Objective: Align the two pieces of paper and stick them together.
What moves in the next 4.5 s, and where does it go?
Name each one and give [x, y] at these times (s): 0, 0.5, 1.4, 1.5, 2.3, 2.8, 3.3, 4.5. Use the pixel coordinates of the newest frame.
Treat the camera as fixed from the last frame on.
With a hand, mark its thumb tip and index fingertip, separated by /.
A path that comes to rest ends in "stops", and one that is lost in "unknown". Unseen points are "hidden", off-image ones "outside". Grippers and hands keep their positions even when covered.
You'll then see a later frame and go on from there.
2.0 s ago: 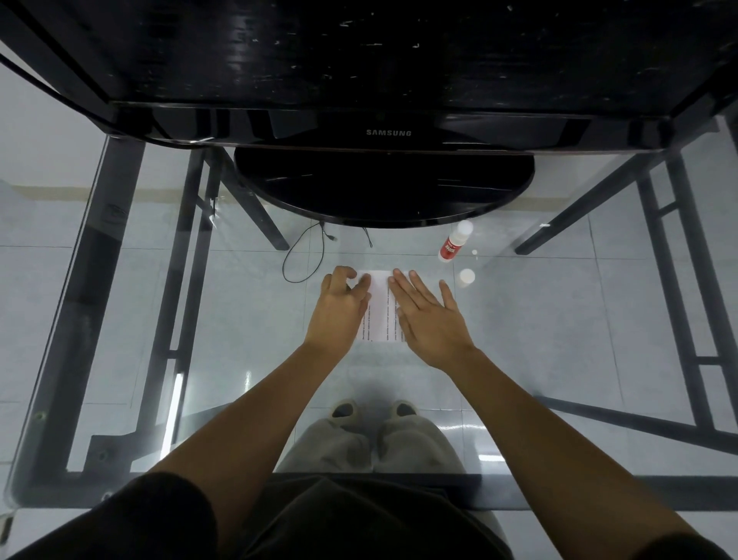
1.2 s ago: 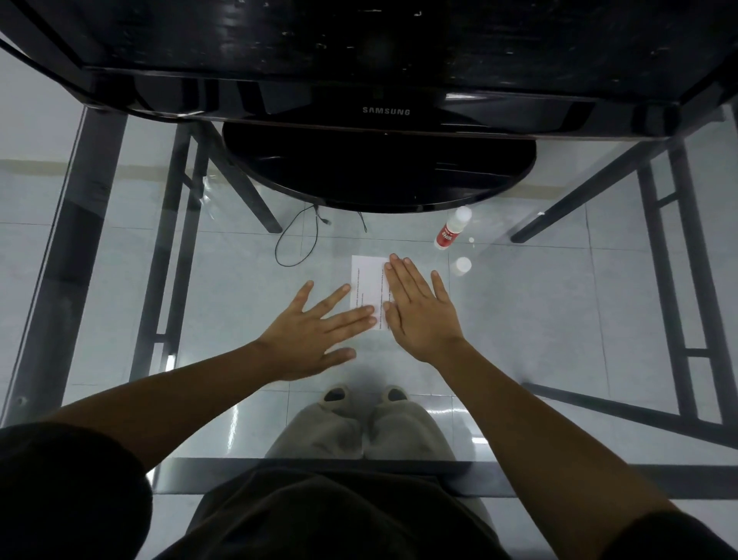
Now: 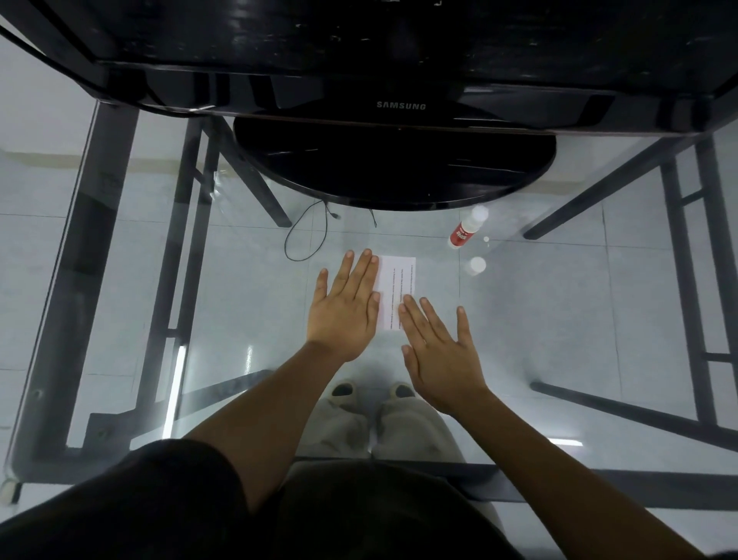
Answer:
left hand: [376, 293]/[368, 254] [377, 293]/[367, 254] [376, 292]/[368, 254] [375, 292]/[368, 254] [375, 292]/[367, 254] [380, 292]/[366, 252] [366, 305]/[350, 264] [376, 300]/[376, 260]
right hand: [399, 345]/[404, 303] [402, 351]/[403, 311] [411, 318]/[407, 280] [404, 318]/[404, 280] [403, 289]/[410, 252] [396, 297]/[410, 258] stops

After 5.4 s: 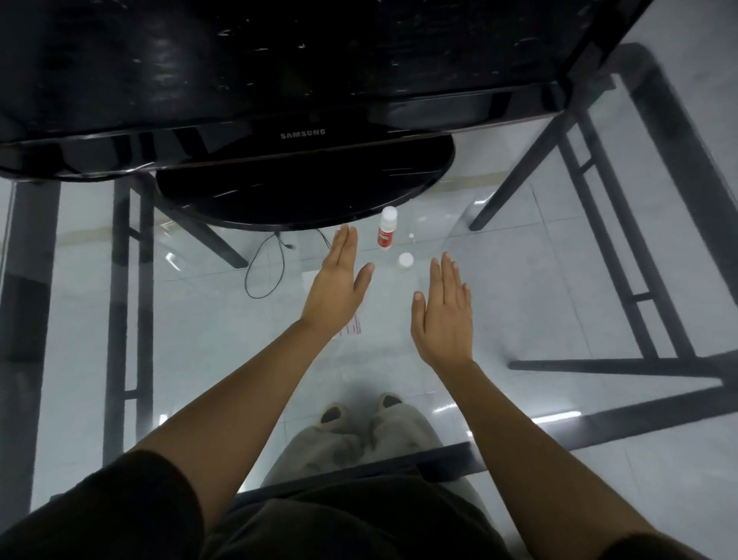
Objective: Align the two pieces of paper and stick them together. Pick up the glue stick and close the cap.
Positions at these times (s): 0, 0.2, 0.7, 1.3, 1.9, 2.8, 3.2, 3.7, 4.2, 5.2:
red and white glue stick: [386, 229] [386, 229] [385, 228] [318, 71] outside outside outside outside outside outside
left hand: [372, 262]/[350, 226] [388, 249]/[364, 217] [390, 238]/[377, 228] [325, 95]/[292, 94] outside/[214, 19] outside/[293, 55] outside/[253, 62] outside/[248, 13] outside outside/[276, 81]
right hand: [420, 289]/[438, 259] [426, 287]/[451, 257] [424, 288]/[448, 259] [390, 53]/[382, 55] outside outside outside outside outside outside

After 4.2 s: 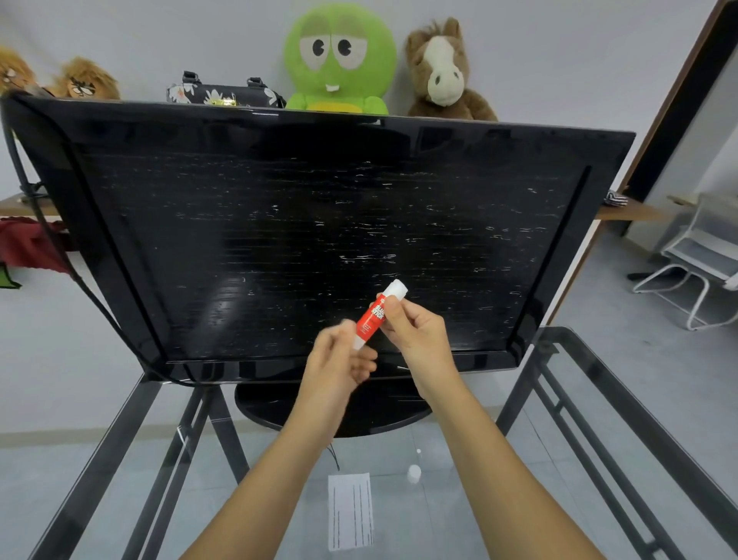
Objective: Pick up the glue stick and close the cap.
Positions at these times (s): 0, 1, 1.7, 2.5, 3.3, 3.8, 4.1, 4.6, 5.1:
red and white glue stick: [377, 315] [375, 322] [375, 325] [373, 342] [355, 365] [359, 371] [367, 377] [390, 430] [389, 454]
white glue stick cap: [414, 473] [414, 473] [414, 473] hidden [388, 350] [383, 354] [389, 360] [397, 416] [390, 443]
left hand: [356, 327]/[364, 337] [352, 333]/[368, 362] [366, 340]/[376, 352] [372, 363]/[358, 343] [351, 386]/[340, 365] [353, 393]/[343, 366] [360, 401]/[350, 373] [336, 447]/[333, 427] [315, 481]/[303, 457]
right hand: [386, 297]/[369, 303] [385, 304]/[368, 305] [386, 310]/[367, 319] [403, 465]/[405, 442] [396, 345]/[390, 337] [389, 348]/[380, 339] [392, 364]/[393, 346] [386, 427]/[387, 417] [382, 458]/[386, 438]

